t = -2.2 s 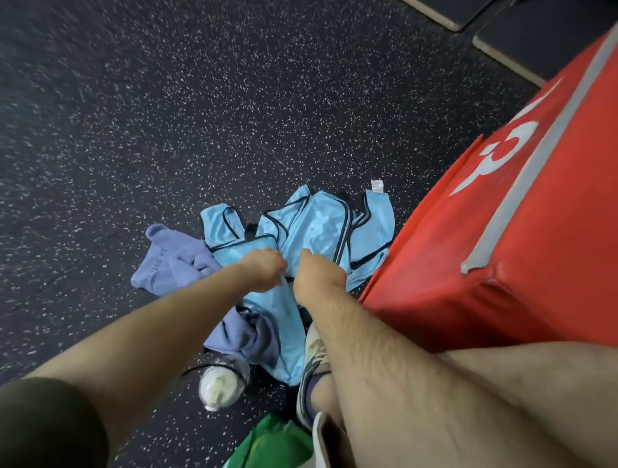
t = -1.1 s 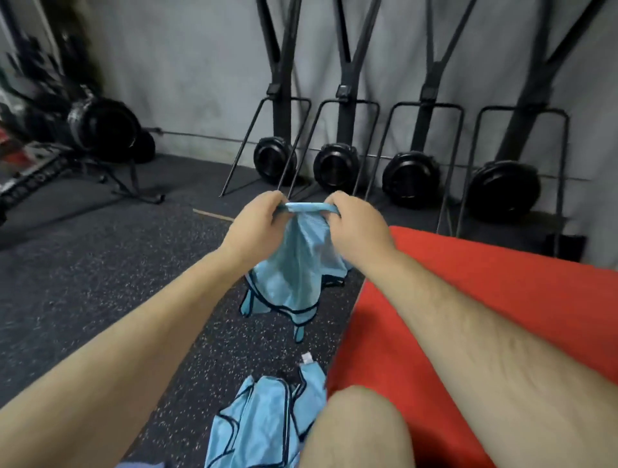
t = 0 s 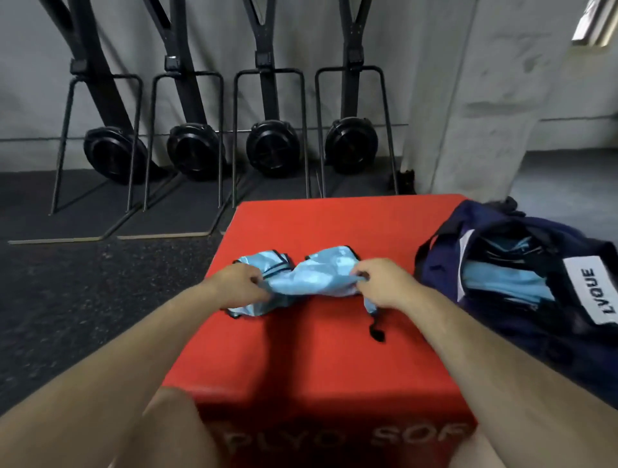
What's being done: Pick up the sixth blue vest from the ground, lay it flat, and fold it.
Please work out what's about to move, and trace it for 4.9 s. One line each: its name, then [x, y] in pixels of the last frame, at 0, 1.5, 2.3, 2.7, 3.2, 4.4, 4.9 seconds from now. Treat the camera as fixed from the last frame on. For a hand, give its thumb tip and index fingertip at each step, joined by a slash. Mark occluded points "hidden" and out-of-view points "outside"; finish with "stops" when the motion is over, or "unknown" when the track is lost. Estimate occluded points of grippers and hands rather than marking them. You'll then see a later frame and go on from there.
light blue vest with black trim: [301, 280] [312, 307] [309, 300] [305, 298] [309, 306] [334, 289] [336, 295]
left hand: [271, 290]/[258, 295] [304, 269]/[307, 268] [280, 236]/[288, 229] [283, 245]/[272, 249] [297, 270]/[296, 267] [290, 266]/[280, 264] [304, 258]/[299, 262]
right hand: [362, 285]/[350, 285] [317, 267]/[310, 251] [341, 250]/[332, 247] [338, 234]/[340, 243] [318, 266]/[312, 229] [368, 253]/[357, 238] [332, 244]/[326, 244]

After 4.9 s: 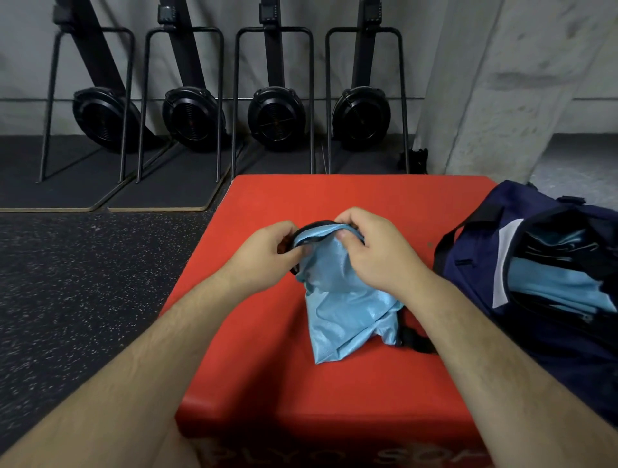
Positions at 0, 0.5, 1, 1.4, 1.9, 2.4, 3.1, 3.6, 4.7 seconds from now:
light blue vest with black trim: [343, 294] [353, 296] [329, 257] [328, 218] [311, 198] [317, 163] [309, 159] [287, 139] [271, 200]
left hand: [305, 246]/[298, 250] [317, 253]/[318, 252] [308, 167]/[296, 175] [250, 143]/[242, 144] [185, 41]/[193, 56] [197, 33]/outside [159, 45]/outside outside [83, 2]/[88, 60]
right hand: [341, 230]/[334, 229] [349, 216]/[339, 212] [374, 148]/[375, 152] [441, 59]/[438, 69] [461, 71]/[438, 69] [405, 53]/outside [399, 52]/outside outside [453, 40]/[463, 40]

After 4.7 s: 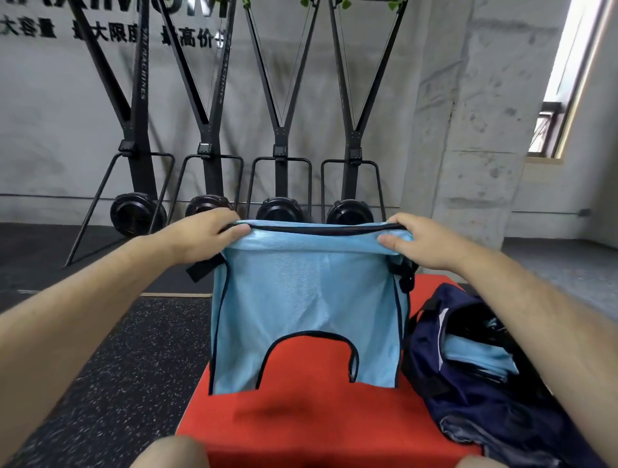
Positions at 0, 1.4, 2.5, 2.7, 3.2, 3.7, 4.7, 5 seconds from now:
light blue vest with black trim: [307, 294] [312, 322] [318, 326] [319, 334] [318, 351] [314, 359] [321, 357] [321, 357]
left hand: [249, 225]/[237, 236] [276, 349]/[281, 328] [261, 360]/[279, 346] [257, 378]/[268, 371] [276, 407]/[282, 403] [329, 408]/[324, 396] [370, 348]/[361, 349] [369, 347]/[368, 338]
right hand: [377, 237]/[383, 234] [351, 340]/[344, 324] [385, 370]/[375, 362] [385, 382]/[381, 378] [377, 412]/[374, 405] [365, 412]/[366, 412] [388, 342]/[389, 331] [380, 331]/[374, 323]

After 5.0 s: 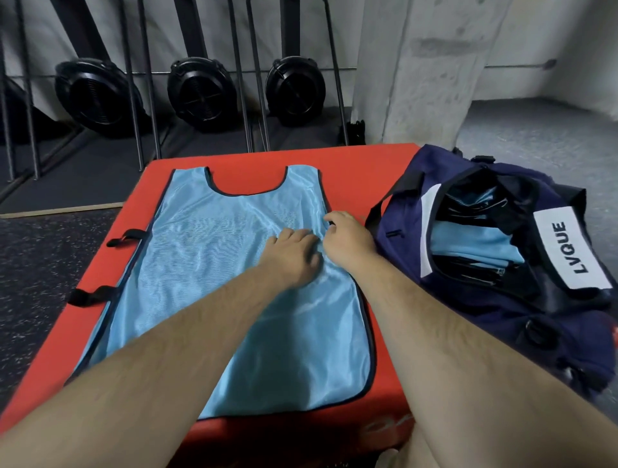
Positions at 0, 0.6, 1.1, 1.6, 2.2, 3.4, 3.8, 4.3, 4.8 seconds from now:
light blue vest with black trim: [251, 275] [243, 285] [245, 284] [244, 285] [246, 282] [223, 299] [224, 312] [224, 302] [222, 292]
left hand: [318, 252]/[317, 239] [296, 250]/[294, 229] [211, 241]/[207, 226] [187, 248]/[185, 234] [154, 262]/[154, 243] [166, 351]/[154, 314] [217, 370]/[216, 326] [220, 430]/[221, 398] [163, 384]/[175, 362]
right hand: [332, 229]/[325, 218] [295, 236]/[288, 214] [285, 247]/[287, 229] [221, 257]/[224, 238] [172, 278]/[180, 253] [231, 355]/[240, 311] [222, 421]/[226, 351] [269, 390]/[264, 384] [323, 331]/[316, 324]

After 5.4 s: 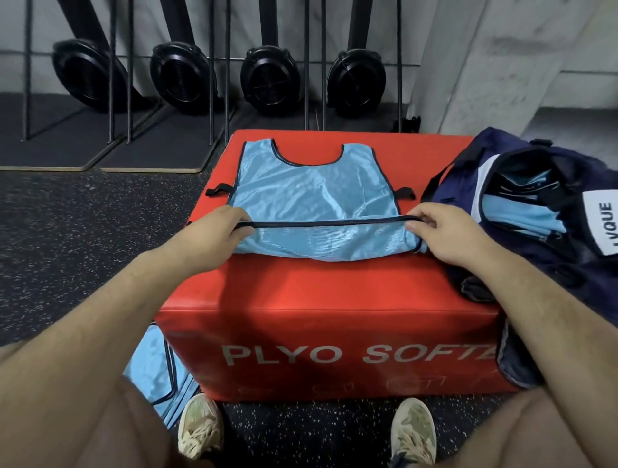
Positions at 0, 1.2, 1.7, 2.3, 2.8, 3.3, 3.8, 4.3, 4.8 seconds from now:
light blue vest with black trim: [314, 203] [314, 214] [311, 217] [308, 232] [305, 221] [305, 226] [305, 146] [317, 132] [312, 199]
left hand: [249, 230]/[248, 228] [182, 172]/[176, 186] [231, 148]/[215, 163] [245, 179]/[239, 182] [240, 161]/[231, 173] [248, 168]/[249, 169] [226, 79]/[235, 77] [225, 147]/[231, 138] [242, 242]/[253, 236]
right hand: [406, 225]/[405, 226] [458, 186]/[454, 192] [397, 159]/[397, 163] [377, 180]/[377, 181] [374, 162]/[381, 169] [370, 172]/[367, 170] [390, 92]/[384, 87] [406, 160]/[400, 151] [378, 246]/[370, 232]

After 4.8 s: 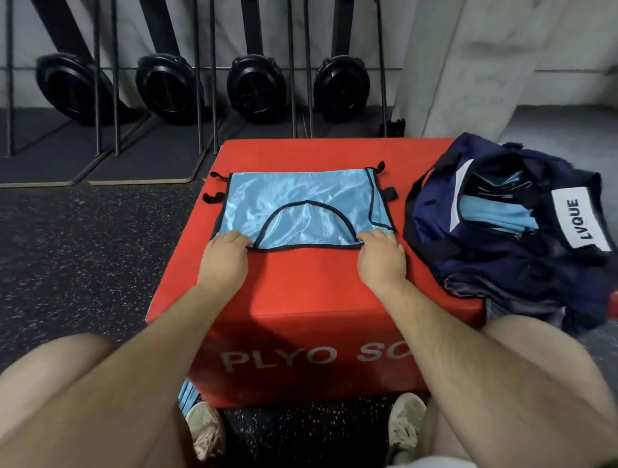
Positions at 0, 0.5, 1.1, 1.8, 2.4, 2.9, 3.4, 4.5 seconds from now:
light blue vest with black trim: [302, 207] [302, 225] [303, 228] [305, 234] [309, 230] [311, 228] [309, 237] [279, 238]
left hand: [237, 252]/[247, 245] [245, 251]/[236, 262] [262, 252]/[250, 248] [240, 258]/[237, 251] [245, 215]/[242, 201] [237, 203]/[240, 202] [223, 210]/[210, 216] [203, 184]/[204, 177]
right hand: [367, 249]/[359, 236] [367, 246]/[373, 250] [325, 258]/[328, 241] [250, 273]/[256, 276] [227, 260]/[237, 249] [235, 277]/[231, 269] [216, 274]/[192, 250] [189, 265]/[176, 249]

